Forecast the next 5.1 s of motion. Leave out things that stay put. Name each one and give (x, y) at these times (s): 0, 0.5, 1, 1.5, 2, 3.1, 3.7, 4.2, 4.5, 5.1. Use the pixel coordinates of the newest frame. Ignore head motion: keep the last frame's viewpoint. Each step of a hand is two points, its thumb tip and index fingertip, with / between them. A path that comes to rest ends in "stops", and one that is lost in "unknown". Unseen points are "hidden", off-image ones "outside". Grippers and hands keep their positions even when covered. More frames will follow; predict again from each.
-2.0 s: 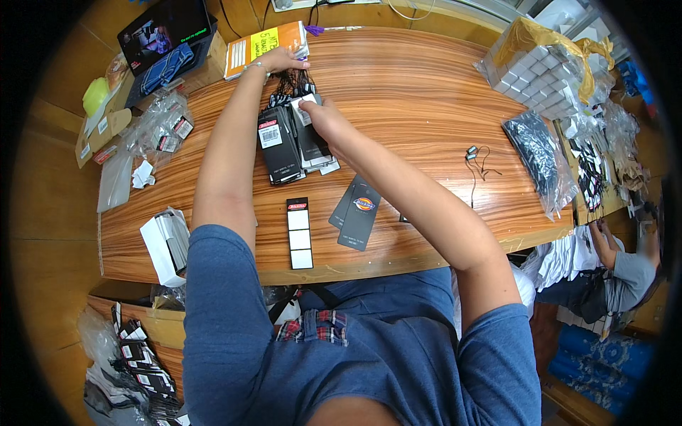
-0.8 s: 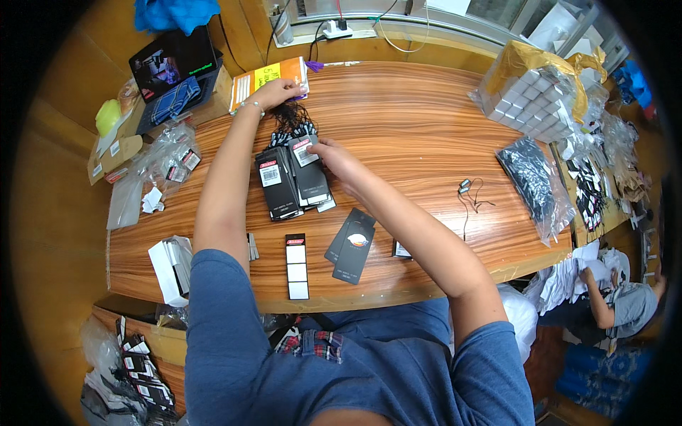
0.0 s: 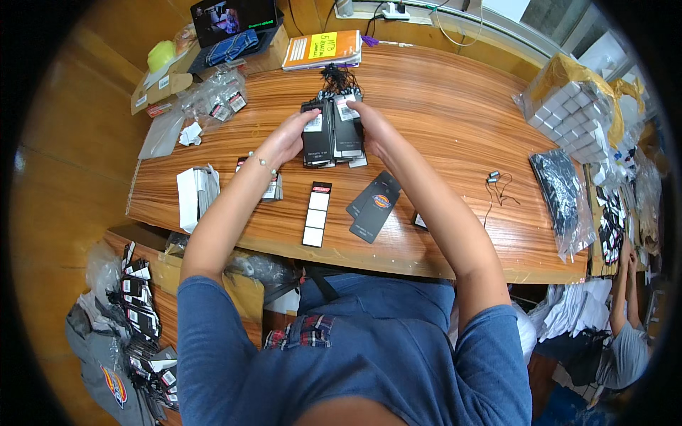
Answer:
thick stack of narrow white-panel labels: (244, 180) (244, 180) (244, 180) (244, 180) (244, 177) (319, 203) (317, 208) (324, 218) (327, 215) (315, 221)
left hand: (317, 109)/(327, 114) (301, 104)/(295, 104) (377, 231)/(379, 197) (385, 225)/(373, 189) (252, 176)/(233, 166) (327, 210)/(306, 187) (329, 214)/(315, 191) (350, 222)/(333, 197) (351, 222)/(333, 198) (327, 247)/(300, 214)
right hand: (348, 102)/(341, 109) (372, 103)/(374, 105) (426, 218)/(434, 196) (426, 218)/(432, 195) (430, 215)/(434, 196) (431, 216)/(434, 198) (435, 214)/(438, 198) (324, 239)/(320, 194) (323, 233)/(316, 197) (318, 201)/(318, 185)

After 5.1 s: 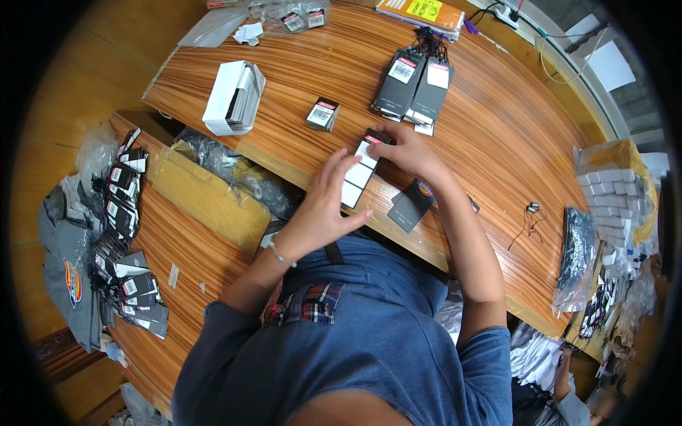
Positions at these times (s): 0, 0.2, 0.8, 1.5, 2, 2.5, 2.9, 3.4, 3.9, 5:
thick stack of black Dickies logo tags: (243, 98) (243, 98) (243, 98) (243, 98) (243, 98) (248, 104) (250, 107) (249, 107) (262, 103) (500, 159)
white paper wrapper band: (224, 98) (224, 98) (224, 98) (224, 98) (224, 98) (226, 101) (226, 103) (225, 103) (226, 100) (238, 89)
left hand: (364, 202)/(351, 155) (370, 204)/(363, 167) (401, 70)/(379, 48) (398, 60)/(375, 38) (218, 107)/(201, 102) (219, 111)/(220, 109) (222, 111)/(223, 111) (219, 111)/(220, 113) (220, 110)/(221, 112) (480, 157)/(499, 115)
right hand: (369, 151)/(371, 134) (372, 155)/(378, 127) (437, 90)/(449, 89) (442, 82)/(446, 85) (268, 130)/(267, 119) (236, 105)/(246, 110) (237, 103)/(243, 109) (241, 103)/(245, 111) (268, 97)/(267, 104) (495, 178)/(514, 143)

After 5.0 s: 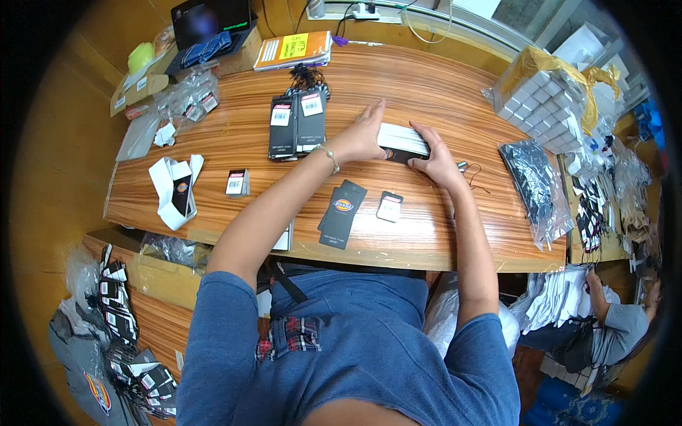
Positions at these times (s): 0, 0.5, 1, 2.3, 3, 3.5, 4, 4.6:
single dark Dickies logo tag: (327, 212) (327, 212) (363, 206) hidden hidden hidden hidden hidden
thick stack of black Dickies logo tags: (403, 144) (398, 145) (399, 141) (409, 143) (406, 142) (410, 139) (337, 229) (343, 212)
left hand: (385, 153)/(385, 107) (363, 186)/(381, 145) (331, 220)/(342, 186) (396, 126)/(384, 106) (389, 155)/(378, 114) (393, 149)/(385, 110) (330, 219)/(341, 200) (328, 181)/(325, 121)
right hand: (410, 163)/(412, 122) (402, 162)/(412, 135) (400, 158)/(413, 132) (405, 159)/(428, 123) (412, 164)/(423, 127) (412, 160)/(422, 126) (422, 146)/(416, 127) (424, 149)/(410, 133)

